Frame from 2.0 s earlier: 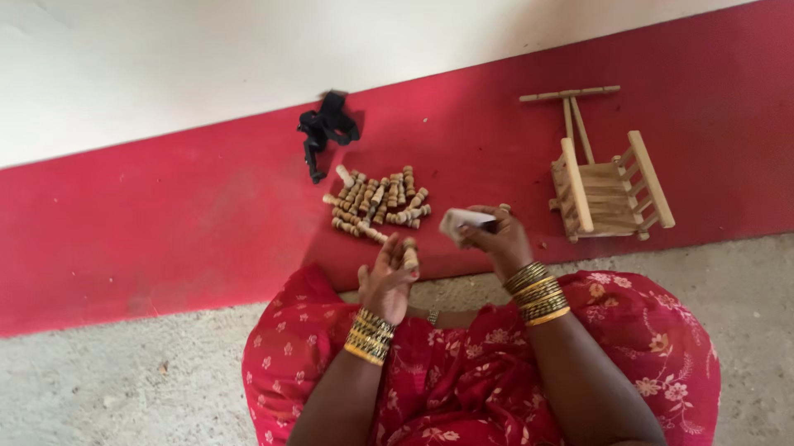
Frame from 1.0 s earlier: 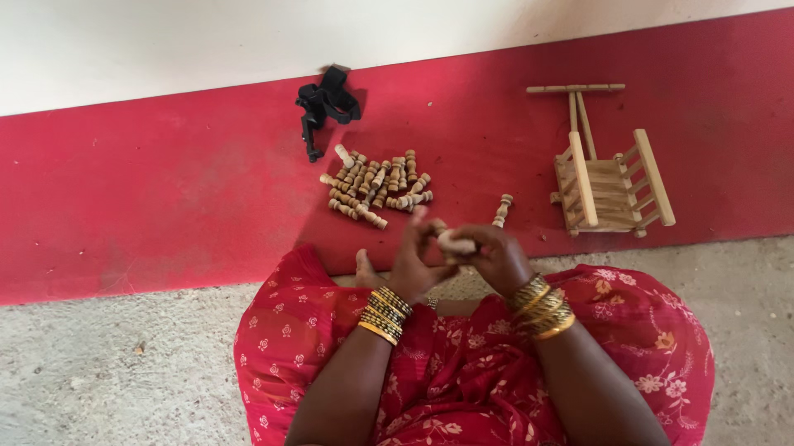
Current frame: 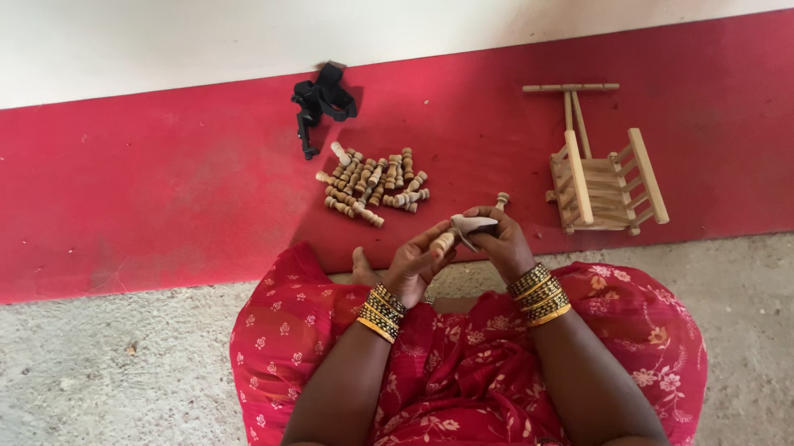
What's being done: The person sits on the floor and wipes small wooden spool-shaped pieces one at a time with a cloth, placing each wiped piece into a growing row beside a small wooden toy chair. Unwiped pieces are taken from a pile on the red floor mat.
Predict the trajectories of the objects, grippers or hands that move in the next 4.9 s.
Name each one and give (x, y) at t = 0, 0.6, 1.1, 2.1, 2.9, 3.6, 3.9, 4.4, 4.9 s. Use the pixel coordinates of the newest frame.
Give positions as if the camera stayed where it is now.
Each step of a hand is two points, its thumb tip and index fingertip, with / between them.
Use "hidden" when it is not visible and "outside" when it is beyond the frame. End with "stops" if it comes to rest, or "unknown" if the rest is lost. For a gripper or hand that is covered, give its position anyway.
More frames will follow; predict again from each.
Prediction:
folded white cloth: (471, 225) (484, 213) (539, 186) (539, 192) (534, 194) (499, 196) (517, 191) (506, 192) (517, 184)
turned wooden spindle: (443, 242) (454, 243) (479, 220) (505, 204) (515, 209) stops
turned wooden spindle: (408, 197) (408, 197) (408, 197) (408, 197) (408, 197) (478, 260) (478, 252) (476, 240) (475, 227)
left hand: (439, 253)/(448, 224) (445, 261)/(442, 230) (461, 243)/(467, 204) (472, 238)/(478, 193) (464, 225)/(454, 193) (440, 246)/(424, 219) (499, 291)/(515, 261) (493, 297)/(507, 286) (458, 243)/(458, 218)
right hand: (470, 232)/(466, 215) (476, 215)/(481, 202) (538, 189)/(551, 175) (539, 195)/(555, 183) (530, 199)/(546, 183) (494, 199)/(503, 185) (512, 192)/(522, 178) (501, 194)/(513, 180) (513, 187)/(524, 172)

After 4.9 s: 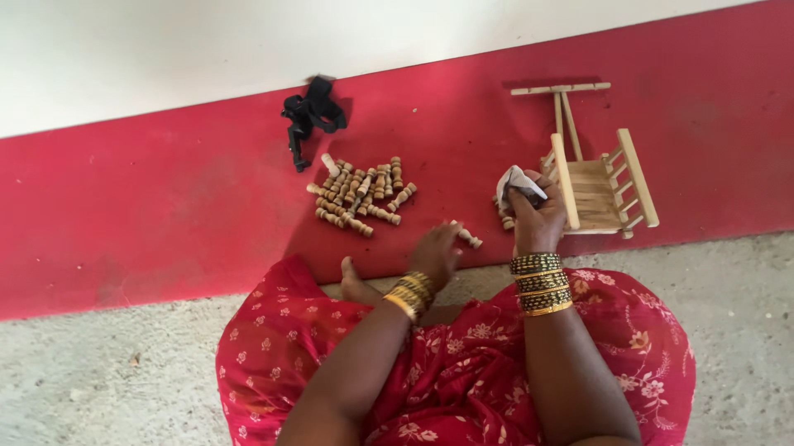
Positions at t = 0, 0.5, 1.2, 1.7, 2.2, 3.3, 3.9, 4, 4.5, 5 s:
folded white cloth: (517, 187) (508, 192) (463, 219) (463, 254) (482, 239) (473, 256) (491, 222) (487, 216) (478, 219) (501, 210)
turned wooden spindle: (465, 234) (463, 252) (426, 251) (448, 237) (458, 245) (461, 245) (460, 247) (459, 245) (461, 229) (466, 230)
left hand: (462, 248)/(460, 222) (458, 251)/(455, 222) (419, 232)/(432, 222) (422, 222)/(466, 223) (437, 225)/(482, 224) (451, 225)/(482, 227) (441, 203)/(486, 210) (446, 203)/(485, 202) (443, 195)/(494, 205) (448, 196)/(504, 199)
right hand: (513, 189)/(524, 174) (505, 194)/(515, 178) (460, 225)/(461, 210) (457, 255)/(457, 244) (473, 244)/(471, 235) (475, 244)/(475, 240) (484, 228)/(487, 217) (481, 222)/(484, 211) (471, 226)/(473, 212) (490, 219)/(494, 209)

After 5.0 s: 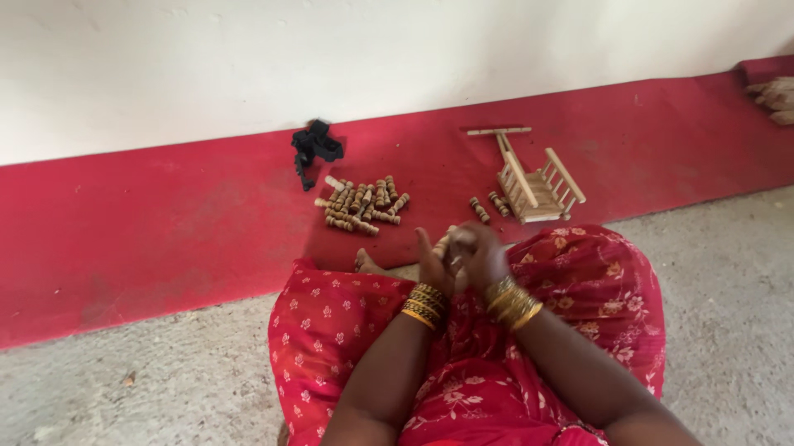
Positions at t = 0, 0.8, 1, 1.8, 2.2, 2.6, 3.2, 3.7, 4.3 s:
folded white cloth: (462, 237) (421, 278) (414, 283) (455, 246) (440, 253) (449, 246) (432, 250) (443, 255) (451, 256)
turned wooden spindle: (443, 243) (431, 254) (431, 252) (463, 226) (479, 213) stops
turned wooden spindle: (386, 217) (386, 217) (386, 217) (386, 217) (375, 239) (384, 242) (453, 228) (453, 246) (466, 251)
left hand: (413, 232)/(460, 233) (390, 261)/(432, 265) (381, 267)/(424, 275) (409, 255)/(385, 232) (362, 277)/(341, 262) (378, 272)/(367, 262) (421, 270)/(416, 247) (435, 281)/(430, 250) (452, 289)/(428, 236)
right hand: (453, 245)/(456, 236) (423, 271)/(421, 266) (415, 279)/(413, 270) (460, 239)/(461, 231) (443, 246)/(442, 240) (449, 239)/(449, 233) (424, 255)/(421, 249) (439, 261)/(433, 251) (449, 264)/(444, 258)

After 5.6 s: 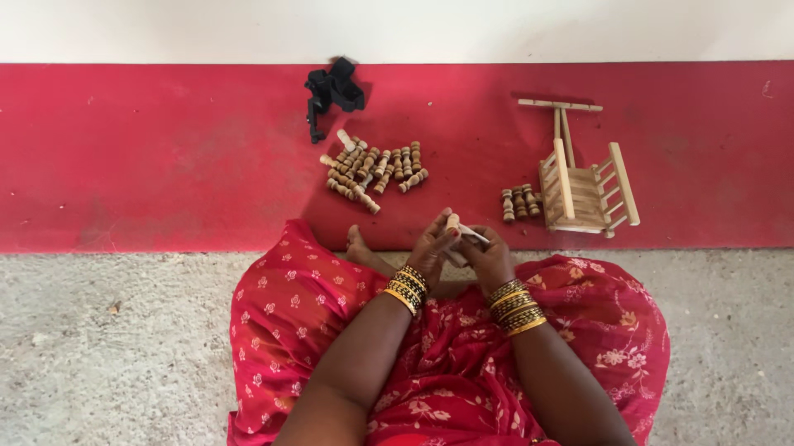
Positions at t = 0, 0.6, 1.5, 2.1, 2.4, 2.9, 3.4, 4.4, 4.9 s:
folded white cloth: (471, 235) (451, 240) (433, 226) (454, 223) (466, 221) (485, 217) (462, 227) (459, 243) (471, 230)
turned wooden spindle: (452, 225) (445, 228) (466, 218) hidden hidden hidden (503, 212) stops
turned wooden spindle: (413, 180) (413, 180) (413, 180) (407, 191) (405, 205) (423, 220) (445, 240) (441, 239) (449, 253)
left hand: (458, 235)/(452, 210) (436, 235)/(446, 226) (455, 241)/(444, 218) (382, 216)/(380, 197) (393, 235)/(393, 200) (409, 244)/(415, 207) (462, 242)/(468, 222) (426, 203)/(458, 210) (423, 204)/(473, 225)
right hand: (468, 234)/(468, 230) (452, 237)/(457, 230) (428, 227)/(434, 216) (456, 216)/(460, 209) (469, 214)/(475, 207) (484, 210)/(490, 202) (461, 228)/(459, 216) (451, 244)/(450, 234) (462, 238)/(456, 239)

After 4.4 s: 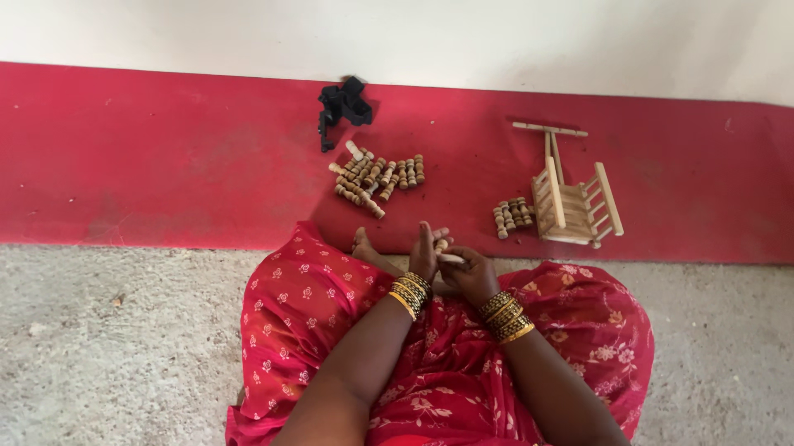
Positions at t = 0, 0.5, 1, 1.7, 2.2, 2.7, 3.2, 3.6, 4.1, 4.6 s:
folded white cloth: (452, 259) (463, 246) (442, 264) (457, 251) (444, 266) (455, 255) (498, 243) (544, 237) stops
turned wooden spindle: (440, 247) (447, 260) (447, 255) (449, 268) (437, 260) (442, 265) (426, 267) (474, 238) (492, 224) (492, 224)
left hand: (422, 218)/(451, 227) (418, 220)/(465, 243) (409, 229)/(458, 246) (438, 233)/(468, 254) (443, 243)/(452, 242) (442, 247)/(458, 246) (412, 253)/(417, 260) (463, 241)/(442, 224) (418, 240)/(406, 212) (366, 239)/(340, 208)
right hand: (444, 260)/(443, 250) (455, 254)/(449, 255) (442, 259)/(439, 257) (457, 249)/(461, 243) (439, 264)/(440, 255) (450, 258)/(447, 252) (491, 230)/(486, 233) (550, 229)/(552, 221) (552, 233)/(552, 225) (546, 226)/(546, 221)

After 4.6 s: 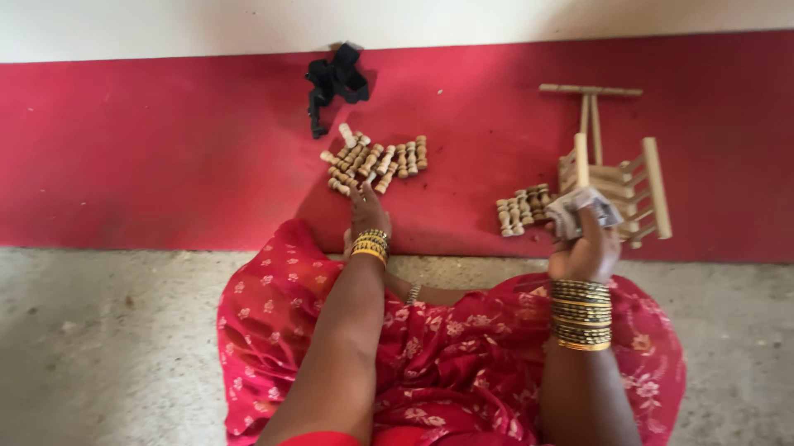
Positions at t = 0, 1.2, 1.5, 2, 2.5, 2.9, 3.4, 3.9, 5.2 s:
folded white cloth: (582, 211) (504, 223) (503, 226) (477, 239) (502, 226) (500, 225) (481, 232) (494, 229) (491, 240)
turned wooden spindle: (362, 198) (450, 263) (450, 262) (452, 262) (454, 263) (445, 265) (444, 265) (443, 265) hidden
left hand: (391, 210)/(363, 179) (459, 205)/(487, 204) (463, 208)/(487, 205) (461, 205)/(486, 203) (463, 210)/(488, 210) (452, 204)/(484, 206) (456, 209)/(486, 213) (451, 212)/(482, 213) (490, 246)/(467, 196)
right hand: (586, 202)/(588, 195) (503, 220)/(505, 216) (500, 223)/(504, 219) (474, 232)/(472, 225) (493, 224)/(495, 222) (497, 224)/(504, 219) (486, 236)/(493, 234) (490, 228)/(492, 226) (489, 238)/(491, 227)

